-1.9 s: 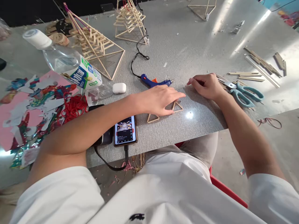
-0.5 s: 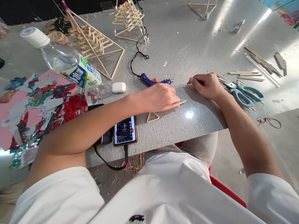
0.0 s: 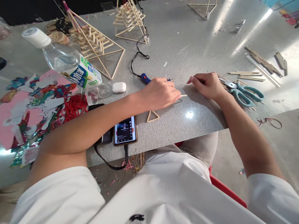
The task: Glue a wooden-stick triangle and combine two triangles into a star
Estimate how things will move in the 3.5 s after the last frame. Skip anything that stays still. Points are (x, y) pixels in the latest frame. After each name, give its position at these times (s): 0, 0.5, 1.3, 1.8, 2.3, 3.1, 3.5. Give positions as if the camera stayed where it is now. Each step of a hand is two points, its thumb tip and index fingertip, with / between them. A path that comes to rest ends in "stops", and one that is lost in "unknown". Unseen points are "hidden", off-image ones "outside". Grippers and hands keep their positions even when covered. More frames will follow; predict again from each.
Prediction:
small wooden-stick triangle: (181, 97) (184, 93) (185, 92) (185, 90) (183, 69) (122, 5) outside
blue hot glue gun: (149, 80) (149, 80) (149, 80) (149, 80) (149, 80) (158, 85) (161, 83)
left hand: (179, 95)/(173, 99) (183, 87)/(182, 95) (183, 91)/(182, 94) (185, 91)/(183, 91) (180, 72)/(175, 77) outside/(116, 8) outside
right hand: (188, 77)/(189, 85) (186, 93)/(184, 92) (184, 94)/(186, 94) (185, 92)/(186, 93) (197, 66)/(188, 81) (149, 75)/(144, 81) (160, 69)/(157, 71)

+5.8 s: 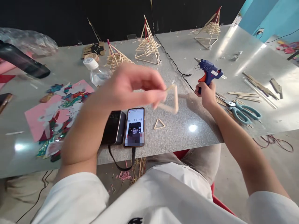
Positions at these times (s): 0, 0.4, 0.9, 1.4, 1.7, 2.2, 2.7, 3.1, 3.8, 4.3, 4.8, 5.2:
small wooden-stick triangle: (170, 100) (165, 95) (167, 94) (167, 96) stops
blue hot glue gun: (209, 70) (205, 73) (194, 90) (188, 94) (188, 94) (187, 94) (187, 95) (186, 95) (187, 95) (189, 93) (188, 95) (186, 97)
left hand: (167, 95)/(162, 98) (166, 97)/(163, 99) (172, 99)/(163, 100) (173, 102)/(163, 101) stops
right hand: (196, 80)/(201, 84) (190, 80)/(199, 88) (188, 93)/(193, 89) (191, 95)/(187, 90) (190, 95)/(186, 90) (190, 95)/(187, 91) (189, 95)/(187, 92) (186, 93)/(186, 92) (185, 94)/(187, 92) (187, 92)/(190, 90) (186, 93)/(188, 92) (184, 93)/(187, 93)

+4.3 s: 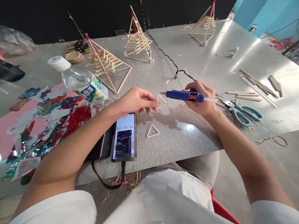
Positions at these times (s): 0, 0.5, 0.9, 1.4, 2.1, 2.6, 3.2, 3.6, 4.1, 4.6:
small wooden-stick triangle: (161, 101) (161, 102) (160, 102) (160, 100) (158, 98) (154, 96) (154, 96) (155, 97) (156, 100) (161, 96)
blue hot glue gun: (185, 96) (184, 98) (181, 101) (188, 94) (182, 96) (183, 95) (185, 96) (187, 94) (190, 88) (194, 84)
left hand: (164, 109)/(157, 107) (166, 109)/(156, 107) (166, 107)/(156, 107) (163, 105)/(158, 107) (163, 102)/(158, 104) (161, 103)/(158, 104) (163, 104)/(159, 103) (163, 104)/(160, 104) (164, 107)/(160, 108) (162, 99)/(158, 100)
right hand: (183, 94)/(186, 92) (182, 95)/(184, 94) (179, 95)/(182, 95) (184, 92)/(188, 90) (181, 97)/(183, 94) (184, 96)/(184, 93) (183, 96)/(185, 93) (184, 95)/(186, 92) (187, 91)/(189, 87) (188, 90)/(190, 85)

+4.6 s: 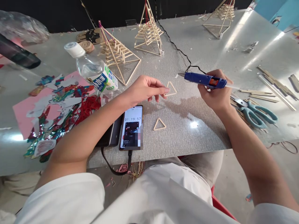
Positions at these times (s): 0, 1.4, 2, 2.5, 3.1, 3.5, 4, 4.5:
small wooden-stick triangle: (170, 90) (161, 83) (163, 88) (159, 98) (159, 97) (159, 97) (163, 86) (166, 83)
left hand: (171, 93)/(167, 94) (164, 91)/(162, 89) (162, 94)/(163, 94) (161, 96)/(157, 102) (157, 95)/(155, 99) (156, 93)/(155, 98) (159, 90)/(159, 88) (164, 85)/(162, 83)

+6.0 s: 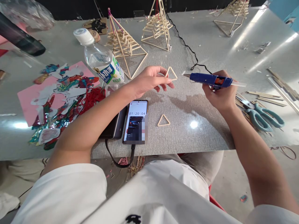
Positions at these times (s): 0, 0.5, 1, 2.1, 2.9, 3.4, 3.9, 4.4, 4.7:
small wooden-stick triangle: (171, 75) (171, 78) (172, 80) (172, 77) (170, 82) (174, 85) (172, 79) stops
left hand: (172, 82)/(167, 79) (171, 84)/(171, 81) (172, 87)/(172, 84) (173, 84)/(168, 80) (173, 84)/(168, 84) (174, 84)/(170, 88) (173, 89)/(168, 86) (172, 86)/(171, 82) (173, 86)/(172, 83)

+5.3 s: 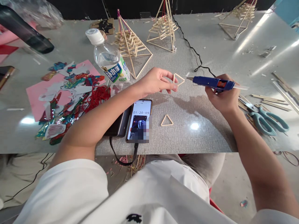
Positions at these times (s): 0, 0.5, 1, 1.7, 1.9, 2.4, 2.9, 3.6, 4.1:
left hand: (177, 89)/(176, 85) (177, 87)/(176, 84) (177, 87)/(175, 84) (177, 88)/(176, 81) (176, 86)/(174, 83) (175, 85)/(172, 84) (173, 85)/(174, 80) (174, 84)/(176, 83) (175, 84)/(173, 78)

